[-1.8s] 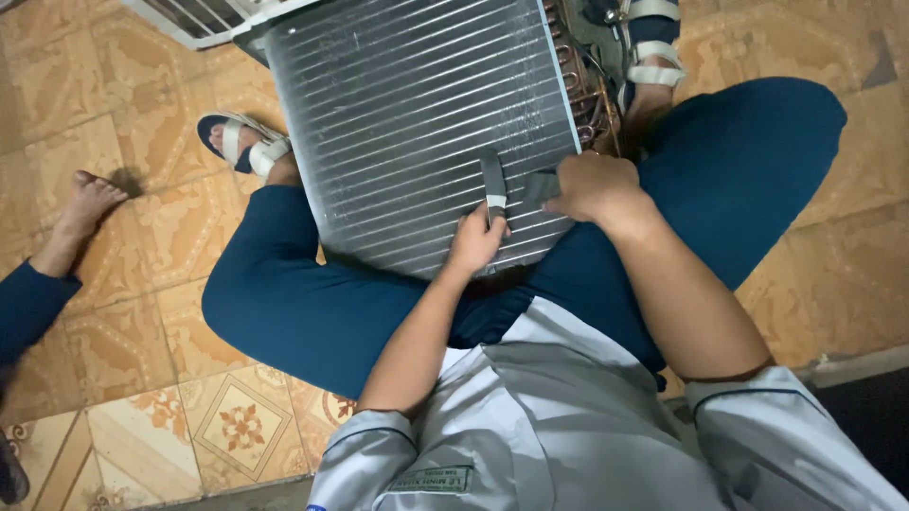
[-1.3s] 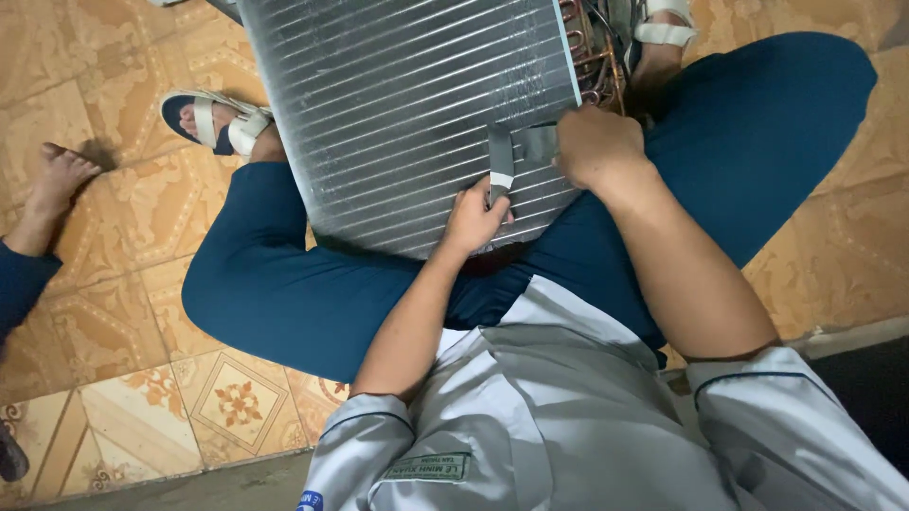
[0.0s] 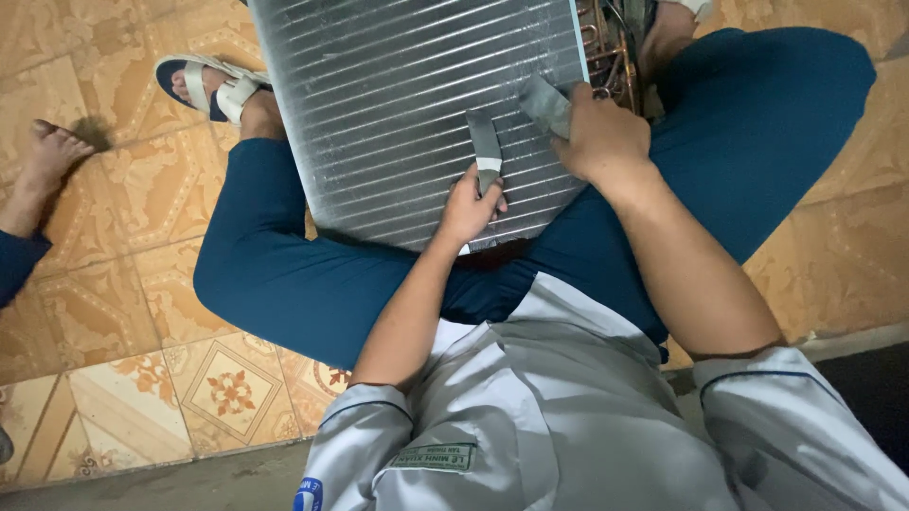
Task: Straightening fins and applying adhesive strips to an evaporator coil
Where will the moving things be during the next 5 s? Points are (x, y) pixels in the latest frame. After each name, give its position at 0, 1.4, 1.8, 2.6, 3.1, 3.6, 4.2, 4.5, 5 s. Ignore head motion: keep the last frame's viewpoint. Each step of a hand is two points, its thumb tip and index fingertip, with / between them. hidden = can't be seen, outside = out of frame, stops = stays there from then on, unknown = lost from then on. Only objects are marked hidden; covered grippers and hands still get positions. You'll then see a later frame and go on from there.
gray strip with white tape band: (486, 152) (325, 147) (364, 168) (456, 161) (464, 146) (473, 148) stops
plain gray strip: (548, 108) (492, 118) (541, 103) (577, 110) (558, 117) (556, 117) stops
left hand: (496, 188)/(500, 178) (327, 171)/(318, 155) (357, 168)/(353, 176) (455, 150)/(452, 138) (472, 152)/(456, 128) (491, 158)/(467, 130) (490, 158)/(471, 131) (490, 153)/(465, 129) (493, 151)/(472, 128)
right hand: (565, 140)/(587, 104) (511, 127)/(503, 112) (546, 101)/(562, 118) (544, 117)/(547, 82) (537, 138)/(529, 103) (533, 137)/(528, 106) (527, 137)/(527, 111) (526, 133)/(527, 108) (526, 129)/(535, 126)

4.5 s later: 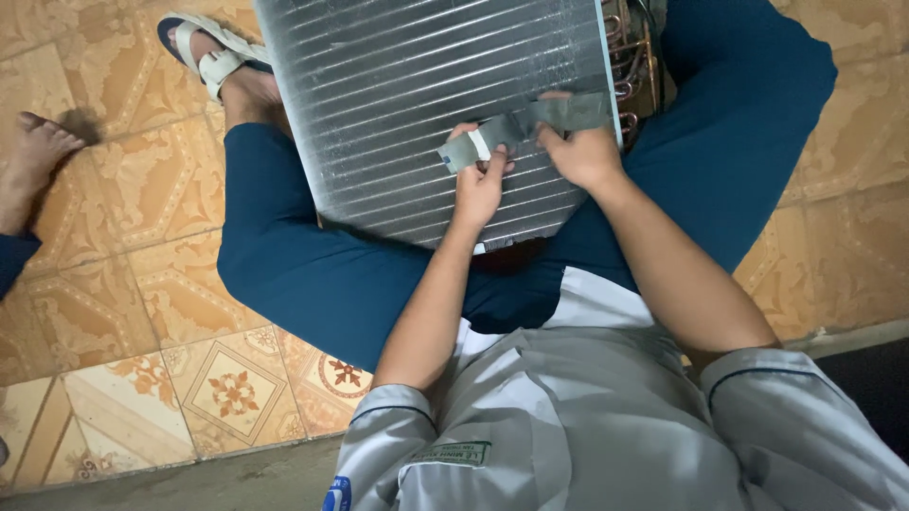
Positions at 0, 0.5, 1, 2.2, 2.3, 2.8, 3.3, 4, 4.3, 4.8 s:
plain gray strip: (571, 112) (566, 117) (543, 137) (553, 102) (551, 127) (541, 116) (551, 96) (550, 102) (545, 121) (543, 121)
right hand: (539, 129)/(541, 104) (540, 126)/(549, 122) (534, 148)/(527, 121) (559, 118)/(580, 126) (563, 140)/(584, 142) (559, 132)/(572, 128) (588, 117)/(597, 126) (566, 94)/(576, 90) (569, 105)/(572, 108) (560, 114)/(586, 109)

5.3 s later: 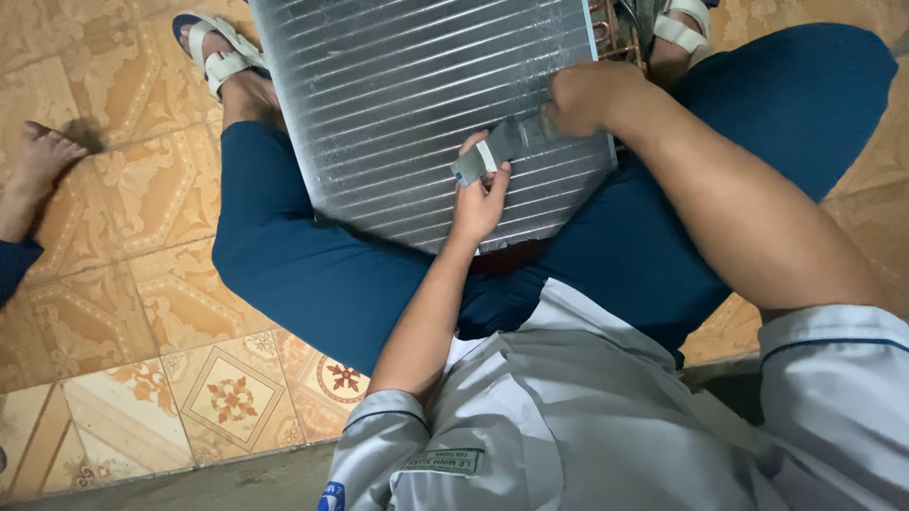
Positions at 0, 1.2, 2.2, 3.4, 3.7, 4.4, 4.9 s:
plain gray strip: (538, 125) (536, 126) (524, 90) (526, 97) (524, 100) (543, 65) (537, 71)
right hand: (558, 109)/(575, 105) (553, 116)/(579, 119) (554, 106)/(552, 96) (546, 123)/(545, 90) (544, 134)/(534, 113) (526, 81)/(561, 113) (534, 98)/(524, 88)

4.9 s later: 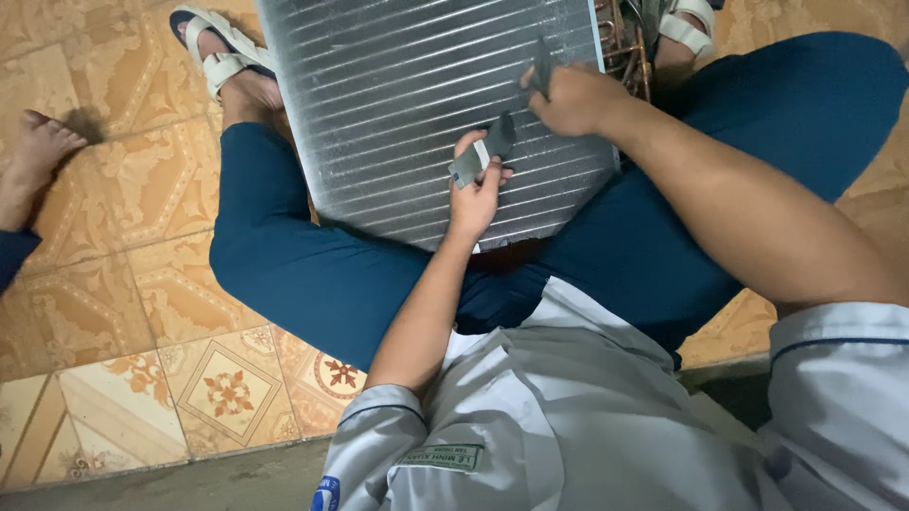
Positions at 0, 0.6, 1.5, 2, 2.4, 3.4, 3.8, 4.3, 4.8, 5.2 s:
plain gray strip: (541, 70) (541, 87) (544, 76) (546, 75) (542, 75) (533, 97) (543, 114) (555, 140) (556, 140) (542, 131)
right hand: (538, 97)/(528, 86) (527, 105)/(555, 105) (538, 88)/(533, 65) (548, 95)/(542, 65) (543, 94)/(531, 58) (540, 103)/(547, 74) (564, 118)/(590, 84) (561, 153)/(575, 148) (553, 152)/(563, 137) (544, 144)/(561, 134)

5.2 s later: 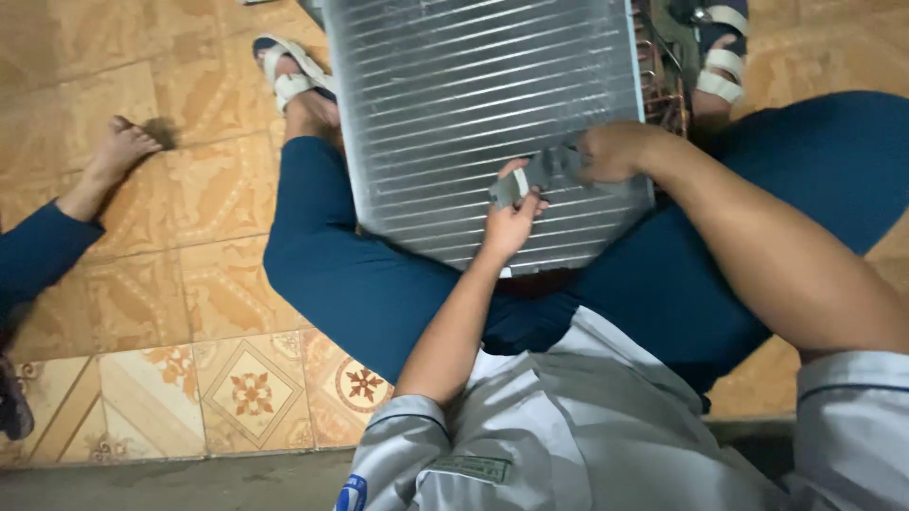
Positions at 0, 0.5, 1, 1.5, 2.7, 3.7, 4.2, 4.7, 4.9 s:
plain gray strip: (579, 165) (589, 170) (590, 163) (585, 167) (611, 173) (591, 172) (586, 171) stops
right hand: (580, 177)/(597, 168) (582, 182)/(597, 171) (583, 173)/(595, 161) (587, 173)/(591, 158) (626, 181)/(612, 182) (597, 174)/(606, 169) (597, 176)/(608, 174) (603, 176)/(605, 177) (595, 179)/(604, 176)

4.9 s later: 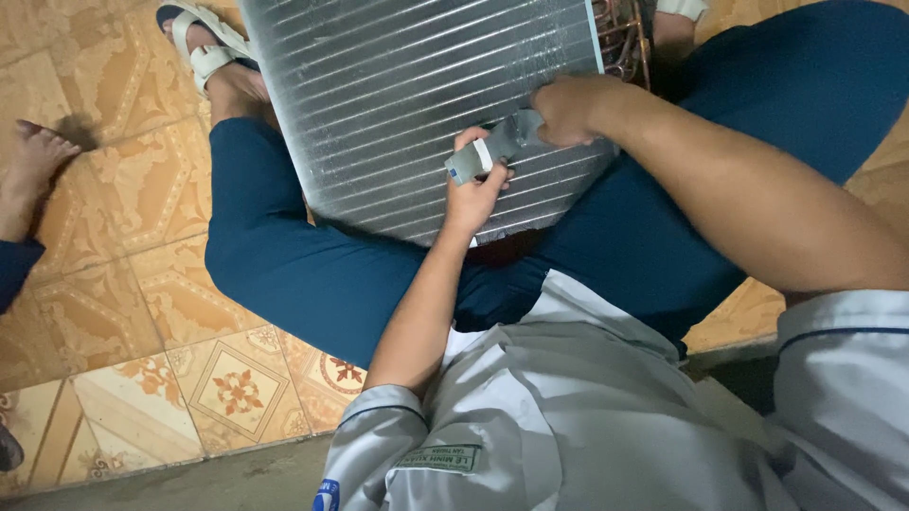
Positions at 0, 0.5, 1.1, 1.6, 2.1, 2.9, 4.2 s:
gray strip with white tape band: (483, 152) (461, 145) (468, 141) (470, 141) (471, 141) (466, 139) (418, 140)
plain gray strip: (537, 126) (521, 99) (535, 99) (535, 84) (533, 89) (523, 100) (513, 100)
left hand: (501, 166)/(487, 134) (484, 152)/(456, 132) (490, 148)/(465, 128) (490, 146)/(467, 126) (490, 146)/(469, 125) (482, 146)/(460, 127) (434, 138)/(408, 126)
right hand: (553, 132)/(563, 128) (534, 109)/(541, 95) (559, 126)/(566, 104) (557, 112)/(563, 73) (556, 121)/(563, 77) (546, 131)/(543, 82) (541, 129)/(534, 88)

